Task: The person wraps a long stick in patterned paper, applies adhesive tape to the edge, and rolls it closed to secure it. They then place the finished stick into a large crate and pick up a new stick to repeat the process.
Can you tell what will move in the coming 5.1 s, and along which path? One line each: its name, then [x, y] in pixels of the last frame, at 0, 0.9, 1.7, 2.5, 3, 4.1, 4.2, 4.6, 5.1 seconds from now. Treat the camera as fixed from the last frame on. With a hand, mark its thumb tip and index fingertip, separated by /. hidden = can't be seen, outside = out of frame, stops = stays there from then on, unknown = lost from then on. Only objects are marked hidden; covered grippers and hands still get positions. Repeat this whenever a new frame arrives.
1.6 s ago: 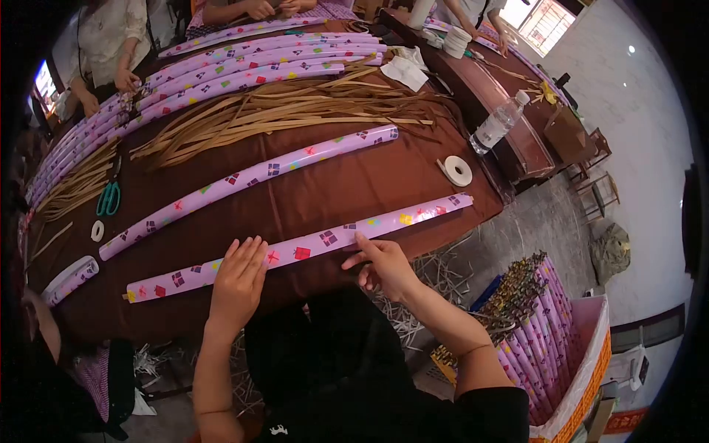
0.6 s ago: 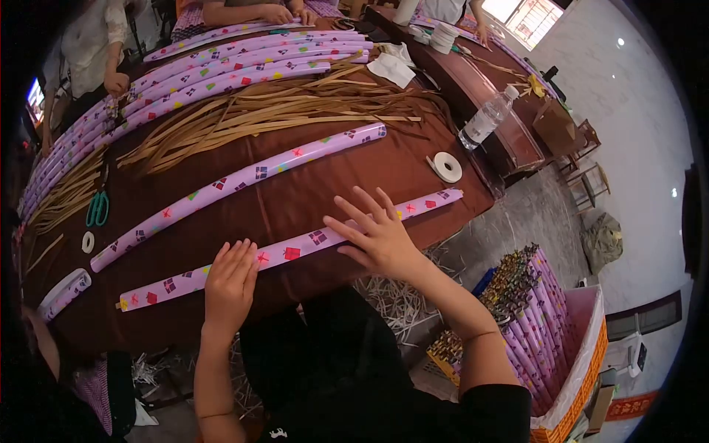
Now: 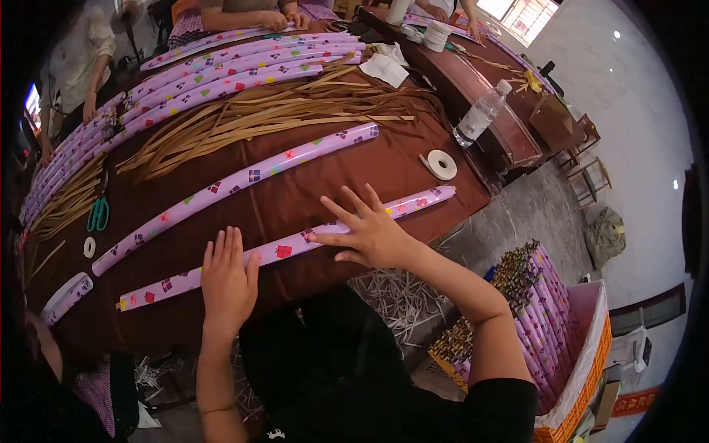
stick wrapped in purple patterned paper: [290, 247] [325, 232] [312, 235] [252, 254] [250, 256] [275, 260] [275, 260] [277, 259] [283, 257]
left hand: [258, 257]/[240, 230] [320, 231]/[291, 201] [317, 227]/[286, 202] [302, 221]/[268, 203] [214, 258]/[186, 240] [186, 307]/[184, 284] [186, 307]/[185, 283] [195, 299]/[176, 273] [236, 264]/[207, 245]
right hand: [336, 257]/[312, 239] [430, 191]/[429, 172] [360, 243]/[364, 200] [354, 204]/[354, 188] [357, 205]/[355, 188] [257, 290]/[231, 272] [260, 292]/[231, 279] [263, 304]/[230, 283] [280, 244]/[285, 210]

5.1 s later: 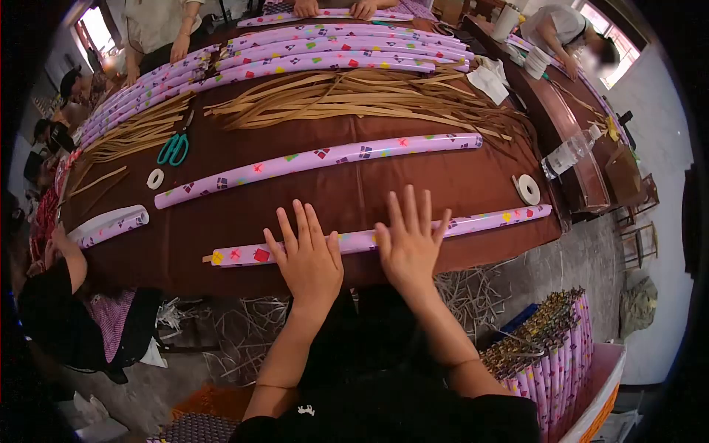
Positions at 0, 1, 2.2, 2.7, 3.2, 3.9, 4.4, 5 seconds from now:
stick wrapped in purple patterned paper: [382, 238] [380, 236] [406, 232] [412, 231] [351, 230] [389, 254] [578, 314] [582, 357]
left hand: [332, 234]/[306, 207] [273, 237]/[249, 207] [290, 236]/[276, 207] [260, 239]/[250, 211] [152, 271]/[132, 260] [302, 185]/[330, 165] [419, 228]/[439, 218] [400, 181]/[410, 154]
right hand: [381, 225]/[395, 194] [424, 215]/[432, 194] [440, 251]/[461, 211] [527, 227]/[548, 206] [492, 226]/[494, 202] [480, 362]/[472, 343] [533, 333]/[537, 325] [584, 355]/[585, 370]

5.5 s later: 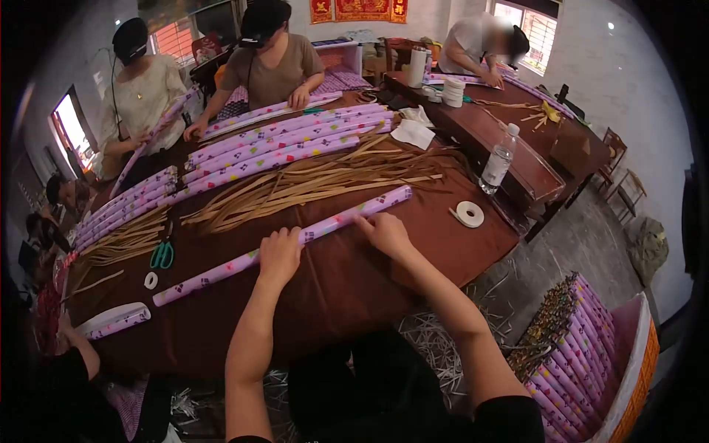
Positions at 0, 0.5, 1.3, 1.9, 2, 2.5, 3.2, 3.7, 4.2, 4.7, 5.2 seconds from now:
stick wrapped in purple patterned paper: [286, 243] [312, 221] [310, 222] [316, 245] [321, 241] [342, 260] [342, 273] [335, 272] [548, 291] [594, 334] hidden
left hand: [301, 247]/[296, 227] [284, 227]/[287, 206] [276, 233]/[274, 214] [302, 259]/[300, 249] [308, 256]/[306, 247] [357, 298]/[348, 281] [360, 310]/[349, 289] [370, 302]/[362, 277] [350, 259]/[352, 246] [336, 261]/[341, 252] [347, 325]/[356, 311]
right hand: [354, 222]/[362, 216] [329, 204]/[328, 198] [351, 194]/[337, 209] [410, 258]/[407, 234] [416, 276]/[411, 250] [438, 335]/[437, 307] [444, 351]/[449, 338] [430, 364]/[436, 350] [542, 301]/[536, 308] [603, 331]/[603, 356] [575, 283]/[578, 281]

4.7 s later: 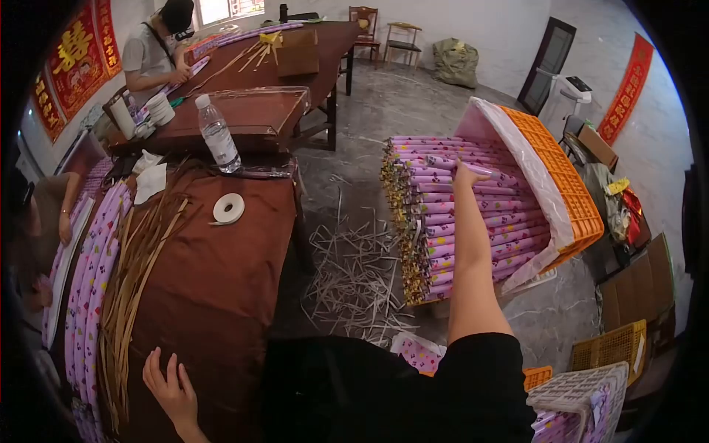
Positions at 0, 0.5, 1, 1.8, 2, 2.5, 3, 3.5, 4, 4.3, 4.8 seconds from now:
left hand: [175, 367]/[170, 359] [220, 413]/[209, 401] [232, 432]/[225, 423] [236, 433]/[229, 424] [235, 442]/[224, 434] outside outside outside outside outside outside
right hand: [460, 158]/[482, 173] [385, 155]/[388, 150] [379, 282]/[374, 271] [318, 348]/[320, 343] [299, 422]/[289, 418] outside [297, 441]/outside [297, 441]/outside [297, 438]/outside [296, 438]/outside outside

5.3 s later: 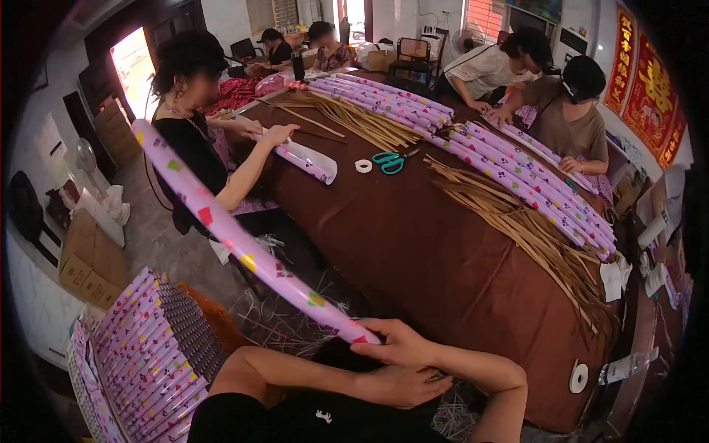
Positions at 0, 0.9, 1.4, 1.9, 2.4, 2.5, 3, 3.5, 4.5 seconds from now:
purple patterned paper tube: [249, 255] [489, 217] [498, 236] stops
purple patterned paper tube: hidden hidden hidden outside outside outside [243, 391] [296, 304] [455, 239]
purple patterned paper tube: hidden hidden hidden outside outside outside [239, 408] [283, 327] [446, 241]
left hand: [424, 393]/[443, 380] [195, 347]/[194, 336] outside/[186, 430] outside/[209, 437] outside/[213, 434] [233, 442]/[216, 426] [339, 361]/[331, 335] [466, 371]/[469, 351] [529, 385]/[556, 374]
right hand: [354, 351]/[344, 335] [533, 267]/[543, 253] [517, 254]/[534, 237] [501, 258]/[516, 236] [496, 264]/[510, 240] [495, 265]/[508, 240] [491, 272]/[501, 245] [486, 295]/[478, 270] [502, 315]/[507, 296]

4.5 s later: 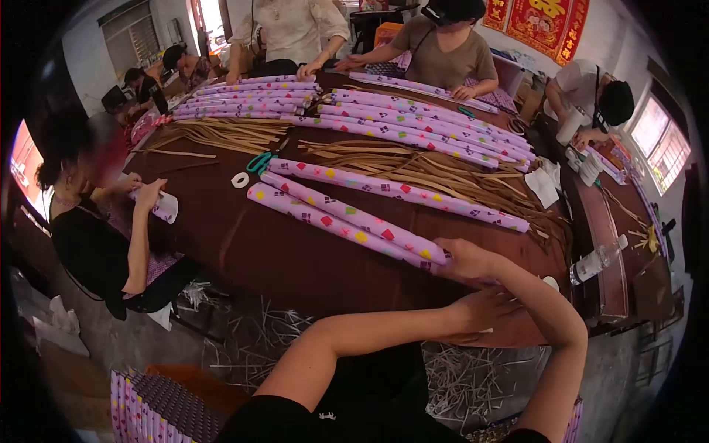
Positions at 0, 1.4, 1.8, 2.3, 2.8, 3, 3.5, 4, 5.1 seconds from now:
purple patterned paper tube: [354, 216] [408, 212] [423, 216] stops
purple patterned paper tube: [341, 228] [412, 256] [408, 268] [395, 283] [405, 293] [409, 296] [381, 283] [577, 211] [434, 315]
left hand: [496, 328]/[519, 307] [379, 259]/[390, 245] [377, 269]/[387, 256] [366, 284]/[375, 267] [365, 290]/[364, 285] [355, 295]/[355, 293] [363, 292]/[362, 270] [446, 276]/[457, 218] [381, 315]/[399, 300]
right hand: [434, 274]/[431, 252] [444, 228]/[442, 214] [475, 261]/[478, 242] [458, 305]/[464, 289] [447, 305]/[456, 290] [417, 313]/[422, 289] [425, 344]/[441, 325] [378, 303]/[417, 280] [436, 326]/[442, 312]

